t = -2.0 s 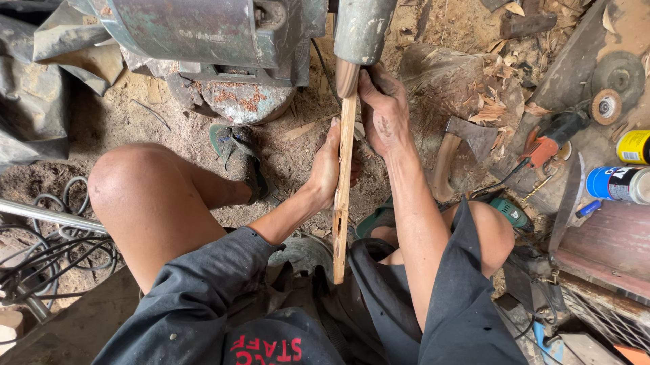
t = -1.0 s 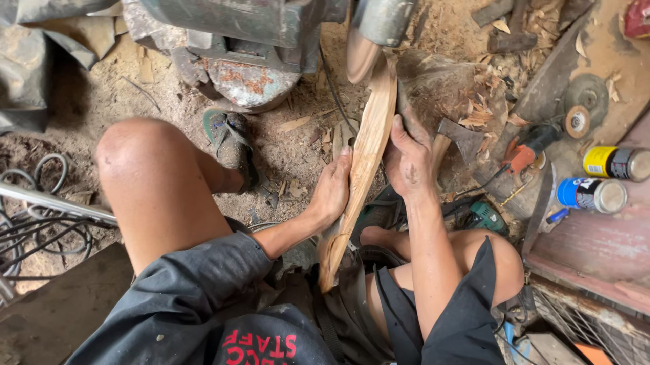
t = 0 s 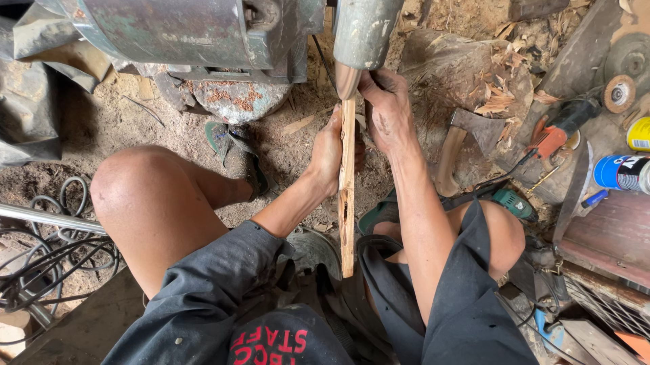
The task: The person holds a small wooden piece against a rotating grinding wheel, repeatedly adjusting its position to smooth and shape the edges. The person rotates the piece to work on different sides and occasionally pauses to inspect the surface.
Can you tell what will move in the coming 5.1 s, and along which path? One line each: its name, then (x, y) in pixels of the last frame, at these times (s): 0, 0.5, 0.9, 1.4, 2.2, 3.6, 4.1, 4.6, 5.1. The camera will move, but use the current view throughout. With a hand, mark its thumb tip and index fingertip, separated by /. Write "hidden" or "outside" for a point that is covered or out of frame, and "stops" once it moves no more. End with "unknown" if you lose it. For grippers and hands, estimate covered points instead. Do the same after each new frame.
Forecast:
flat carved wooden piece: (347, 162) (347, 169) (345, 178) (349, 183) (352, 176) (351, 171) (386, 166) (383, 98) (364, 98)
left hand: (334, 108)/(354, 135) (334, 120)/(352, 145) (330, 141)/(346, 171) (332, 156)/(353, 182) (336, 125)/(360, 149) (334, 122)/(357, 138) (369, 134)/(382, 141) (395, 177)/(378, 142) (383, 143)/(368, 127)
right hand: (359, 80)/(348, 77) (361, 95)/(350, 71) (356, 133)/(354, 94) (361, 153)/(355, 120) (366, 98)/(359, 69) (363, 88)/(355, 64) (414, 122)/(401, 96) (419, 70)/(386, 63) (384, 44)/(366, 59)

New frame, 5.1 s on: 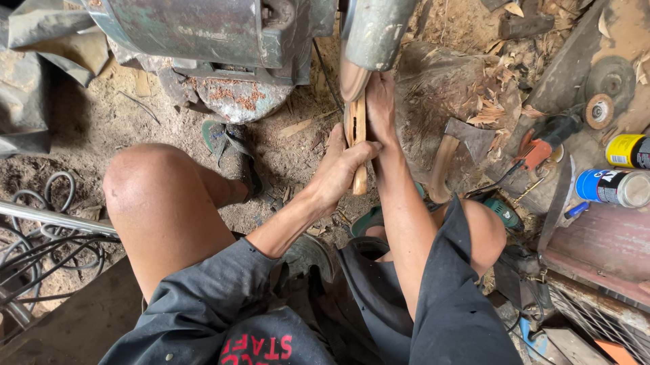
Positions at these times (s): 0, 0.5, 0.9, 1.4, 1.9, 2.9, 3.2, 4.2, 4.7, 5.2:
flat carved wooden piece: (356, 107) (358, 109) (358, 109) (356, 106) (359, 107) (354, 108) (390, 105) (431, 118) (436, 116) (436, 113)
left hand: (374, 152)/(360, 136) (375, 146)/(360, 128) (373, 166)/(353, 139) (373, 160)/(357, 138) (378, 144)/(362, 129) (370, 160)/(354, 141) (388, 198)/(351, 158) (368, 182)/(376, 166) (370, 185)/(378, 166) (374, 193)/(379, 171)
right hand: (376, 57)/(358, 70) (377, 55)/(367, 62) (380, 71)/(357, 82) (376, 64)/(355, 69) (378, 56)/(364, 61) (373, 65)/(355, 58) (430, 93)/(388, 81) (488, 107)/(435, 75) (490, 105)/(430, 79) (487, 103)/(427, 77)

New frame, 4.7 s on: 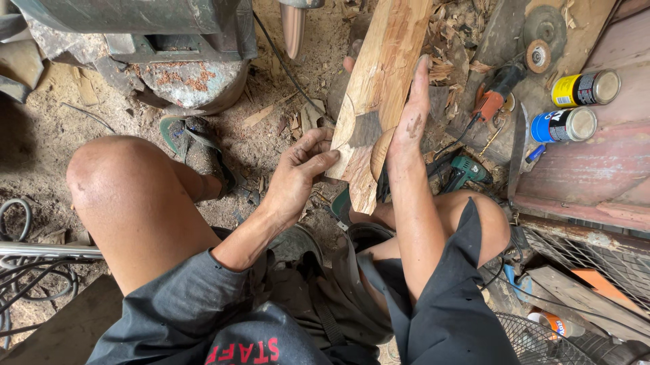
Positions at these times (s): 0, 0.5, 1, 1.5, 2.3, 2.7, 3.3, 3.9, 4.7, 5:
flat carved wooden piece: (384, 76) (383, 73) (375, 76) (360, 73) (297, 91) (296, 76) (299, 74) (294, 79) (300, 76) (305, 74)
left hand: (333, 153)/(339, 135) (339, 161)/(340, 139) (343, 151)/(341, 131) (334, 129)/(314, 115) (278, 93)/(312, 119) (277, 97)/(312, 125) (280, 81)/(307, 103) (277, 99)/(304, 122) (282, 97)/(308, 117) (285, 86)/(312, 101)
right hand: (430, 58)/(374, 43) (427, 57)/(370, 41) (417, 64)/(365, 50) (400, 59)/(354, 49) (303, 48)/(297, 30) (302, 38)/(300, 23) (305, 33)/(296, 28) (300, 40)/(290, 31) (304, 37)/(296, 17) (311, 25)/(299, 25)

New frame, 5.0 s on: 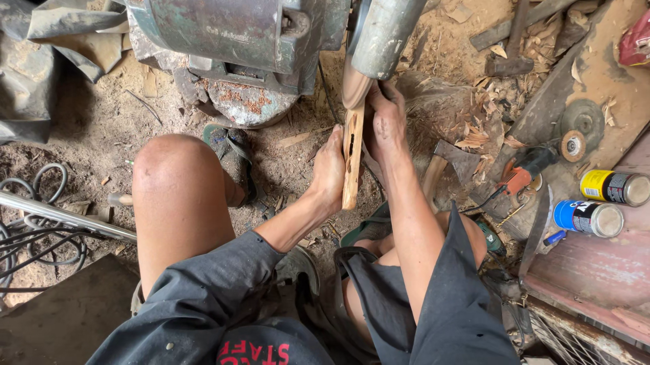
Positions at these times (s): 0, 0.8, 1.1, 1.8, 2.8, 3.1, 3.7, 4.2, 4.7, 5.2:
flat carved wooden piece: (354, 120) (360, 121) (364, 123) (349, 121) (387, 120) (369, 118) (346, 126) (341, 128) (337, 128) (338, 134)
left hand: (334, 127)/(355, 144) (338, 118)/(363, 127) (341, 115)/(365, 123) (329, 137)/(351, 145) (377, 190)/(337, 152) (375, 180)/(346, 149) (365, 139)/(350, 126) (357, 154)/(346, 140) (352, 166)/(338, 148) (350, 176)/(342, 165)
right hand: (371, 79)/(359, 76) (381, 77)/(366, 78) (383, 72)/(368, 75) (367, 84)/(361, 77) (426, 112)/(387, 100) (404, 87)/(384, 70) (368, 67)/(359, 69) (361, 81)/(354, 78) (353, 79)/(343, 71) (354, 88)/(340, 80)

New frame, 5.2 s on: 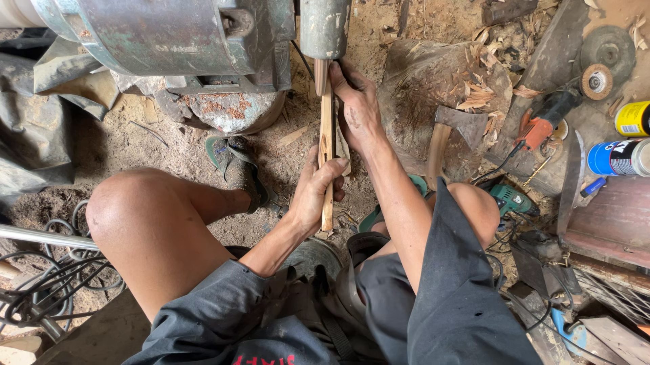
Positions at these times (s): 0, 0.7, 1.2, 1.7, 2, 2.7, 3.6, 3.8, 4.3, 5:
flat carved wooden piece: (327, 122) (332, 157) (335, 177) (333, 160) (333, 163) (333, 165) (333, 172) (331, 174) (333, 160) (339, 142)
left hand: (344, 164)/(337, 152) (352, 214)/(322, 184) (328, 209)/(338, 191) (323, 187)/(342, 187) (325, 195)/(343, 191) (322, 195)/(340, 185) (313, 177)/(339, 197) (313, 185)/(341, 207) (316, 158)/(339, 179) (320, 134)/(342, 157)
right hand: (336, 70)/(322, 65) (339, 118)/(335, 91) (340, 119)/(335, 92) (336, 98)/(331, 78) (337, 102)/(331, 91) (337, 103)/(330, 82) (334, 117)/(329, 93) (334, 129)/(330, 100) (339, 97)/(332, 73) (341, 77)/(335, 67)

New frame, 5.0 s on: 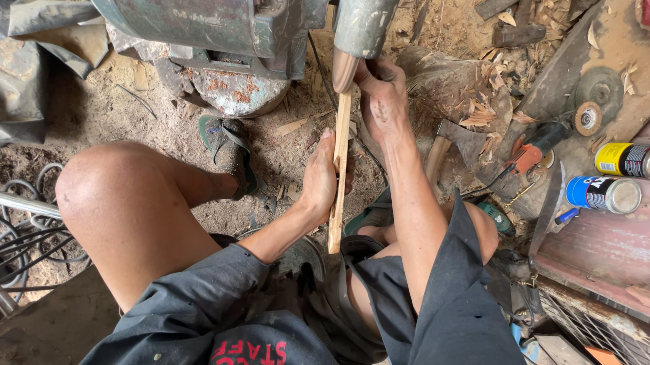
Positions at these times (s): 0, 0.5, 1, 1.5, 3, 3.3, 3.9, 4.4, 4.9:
flat carved wooden piece: (341, 142) (333, 166) (382, 120) (349, 130) (332, 132) (335, 132) (335, 132) (333, 131) (339, 132)
left hand: (323, 132)/(342, 158) (314, 169)/(336, 189) (372, 206)/(343, 146) (353, 194)/(336, 142) (321, 144)/(333, 143) (323, 138)/(337, 141) (323, 150)/(337, 146) (320, 145)/(335, 150) (362, 145)/(341, 118)
right hand: (353, 75)/(346, 63) (344, 109)/(341, 85) (385, 148)/(407, 86) (363, 138)/(371, 88) (346, 109)/(348, 69) (349, 100)/(352, 65) (347, 107)/(350, 70) (345, 104)/(348, 68) (353, 82)/(349, 63)

